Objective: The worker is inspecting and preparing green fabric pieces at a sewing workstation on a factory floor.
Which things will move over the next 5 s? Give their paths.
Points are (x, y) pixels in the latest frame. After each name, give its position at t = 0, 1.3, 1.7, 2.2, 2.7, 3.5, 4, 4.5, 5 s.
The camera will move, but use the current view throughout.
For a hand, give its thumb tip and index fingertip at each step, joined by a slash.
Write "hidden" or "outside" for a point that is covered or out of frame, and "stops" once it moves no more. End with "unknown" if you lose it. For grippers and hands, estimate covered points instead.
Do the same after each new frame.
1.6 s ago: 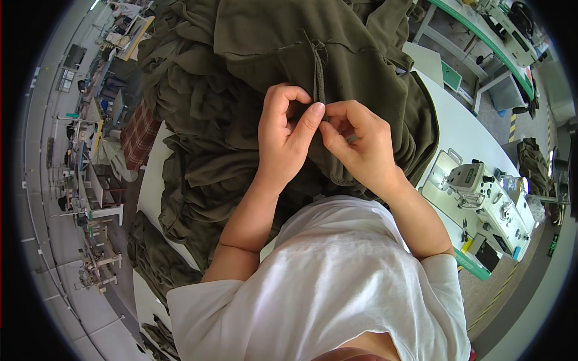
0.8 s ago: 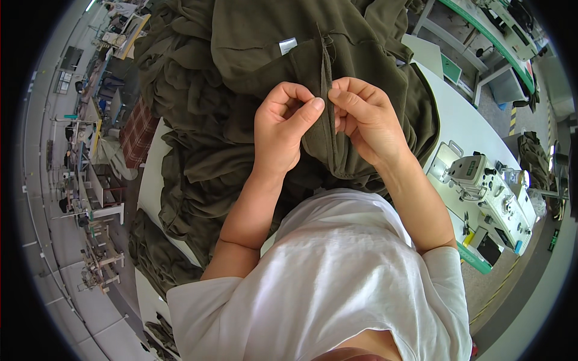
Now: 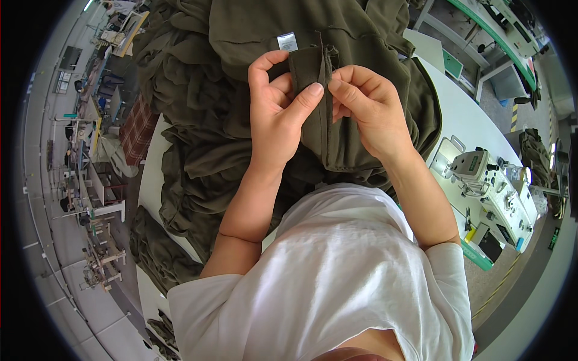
olive fleece garment with white label: (307, 68) (307, 60) (307, 61) (309, 58) (311, 56) (308, 58) (309, 59) (244, 46) (255, 28)
left hand: (316, 83)/(286, 54) (288, 72)/(260, 48) (276, 62)/(277, 67) (278, 66)/(289, 70) (301, 76)/(302, 78) (326, 98)/(323, 101) (316, 92)/(315, 93) (63, 61)/(60, 67) (324, 71)/(334, 62)
right hand: (334, 81)/(328, 85) (304, 116)/(314, 96) (307, 115)/(308, 107) (311, 99)/(311, 103) (322, 92)/(323, 101) (325, 69)/(326, 77) (349, 70)/(334, 72) (426, 150)/(433, 135) (392, 162)/(400, 146)

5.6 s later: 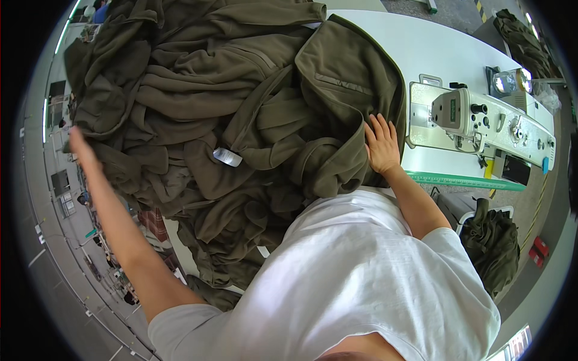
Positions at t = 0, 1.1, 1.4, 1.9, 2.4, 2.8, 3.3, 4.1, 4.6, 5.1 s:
olive fleece garment with white label: (113, 77) (146, 116) hidden hidden hidden hidden hidden hidden hidden hidden
olive fleece garment with pocket trim: (330, 113) (330, 113) (330, 113) (330, 113) (345, 152) (355, 168) (372, 195) stops
black thread snips: (480, 161) (480, 161) (480, 161) (480, 161) (480, 161) (480, 161) (480, 161) (423, 176) (394, 180) (464, 149)
left hand: (76, 129)/(75, 132) (314, 159)/(315, 151) (287, 140)/(287, 138) (320, 234)/(315, 234) (388, 185)/(388, 184) (383, 181)/(383, 181) (383, 184)/(382, 183) (383, 182)/(383, 181) (386, 186)/(386, 184) (327, 202)/(325, 200)
right hand: (365, 144)/(366, 122) (400, 163)/(401, 150) (400, 165)/(400, 157) (407, 188)/(407, 183) (383, 183)/(383, 177) (385, 186)/(386, 184) (420, 177)/(423, 172) (423, 180)/(426, 173) (397, 183)/(403, 179) (460, 152)/(465, 148)

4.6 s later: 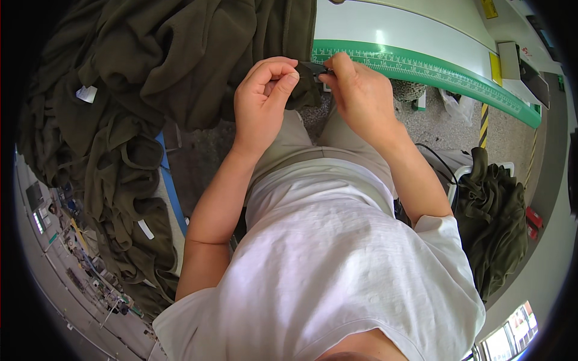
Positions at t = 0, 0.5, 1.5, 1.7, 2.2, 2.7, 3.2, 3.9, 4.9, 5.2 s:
olive fleece garment with pocket trim: (208, 54) (208, 54) (226, 35) (231, 32) (236, 20) (224, 16) (221, 13) (142, 33) (122, 51) (132, 44)
black thread snips: (317, 69) (450, 17) (471, 26) stops
left hand: (296, 77)/(295, 74) (234, 152)/(234, 150) (300, 22)/(311, 7) (312, 27)/outside outside outside outside outside outside (232, 8)/(216, 12)
right hand: (328, 80)/(338, 67) (444, 23)/(452, 20) (316, 100)/(308, 99) (323, 102)/(315, 99) (321, 104)/(316, 102) (320, 109)/(316, 108) (320, 122)/(327, 124) (273, 49)/(281, 14) (262, 44)/(265, 42) (259, 13)/(260, 11)

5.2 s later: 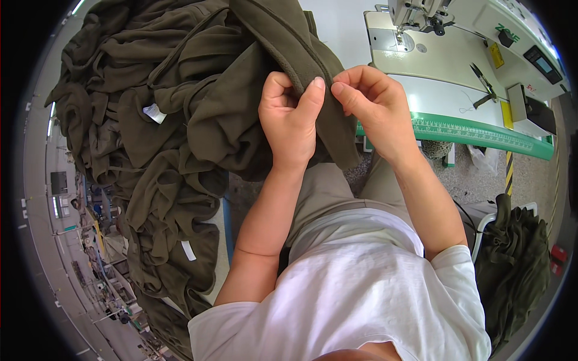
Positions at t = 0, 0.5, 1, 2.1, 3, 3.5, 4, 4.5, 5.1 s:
olive fleece garment with pocket trim: (266, 95) (270, 97) (276, 96) (281, 94) (282, 101) (291, 110) (291, 109) (293, 111) (258, 106)
left hand: (318, 82)/(306, 83) (319, 81)/(313, 84) (335, 92)/(323, 86) (342, 111)/(334, 102) (334, 88)/(330, 78) (303, 31)/(297, 18) (314, 37)/(314, 40) (314, 37)/(314, 36) (197, 46)/(200, 44)
right hand: (336, 89)/(335, 86) (340, 84)/(338, 90) (345, 84)/(343, 86) (349, 85)/(346, 79) (349, 68)/(345, 69) unknown

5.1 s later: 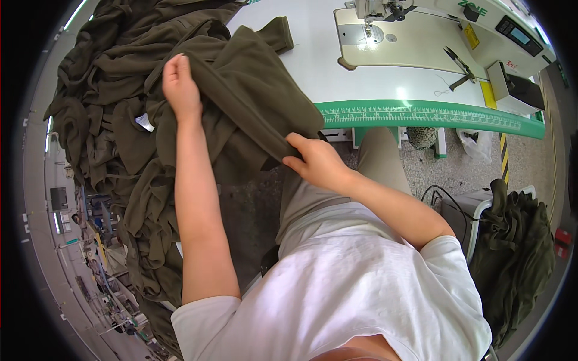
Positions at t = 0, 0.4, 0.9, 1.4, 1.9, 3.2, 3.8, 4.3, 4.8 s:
olive fleece garment with pocket trim: (239, 108) (168, 148) (277, 119) (284, 118) (274, 116) stops
long olive fabric tape: hidden hidden hidden hidden hidden hidden hidden (473, 213) (419, 182)
right hand: (290, 161)/(296, 147) (216, 234)/(188, 218) (348, 153)/(346, 144) (416, 123)/(420, 114) (451, 124)/(452, 126) (438, 168)/(438, 151) (476, 232)/(479, 229) (478, 218)/(479, 215) (416, 194)/(421, 194)

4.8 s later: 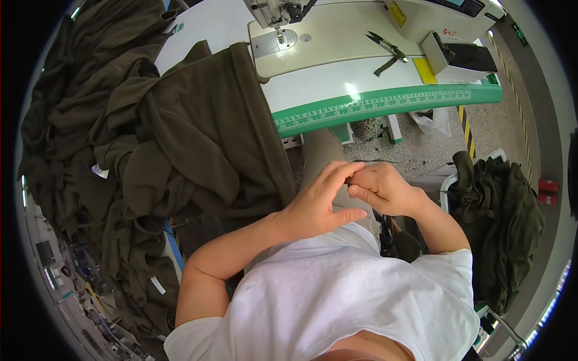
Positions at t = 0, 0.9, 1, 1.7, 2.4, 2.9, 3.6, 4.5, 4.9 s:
long olive fabric tape: (349, 180) (227, 214) (251, 211) (277, 206) (320, 196) (297, 192) (288, 197) (309, 145) (295, 146)
left hand: (362, 201)/(365, 166) (68, 194)/(75, 185) (126, 169)/(139, 163) (289, 203)/(292, 193) (189, 212)/(195, 209) (272, 212)/(270, 209) (243, 198)/(241, 197) (265, 138)/(260, 120) (263, 118)/(251, 99)
right hand: (351, 192)/(359, 190) (408, 178)/(412, 170) (397, 179)/(399, 166) (297, 198)/(275, 170) (523, 185)/(514, 180) (348, 174)/(338, 144) (333, 206)/(333, 200) (305, 149)/(302, 150) (287, 160)/(287, 155)

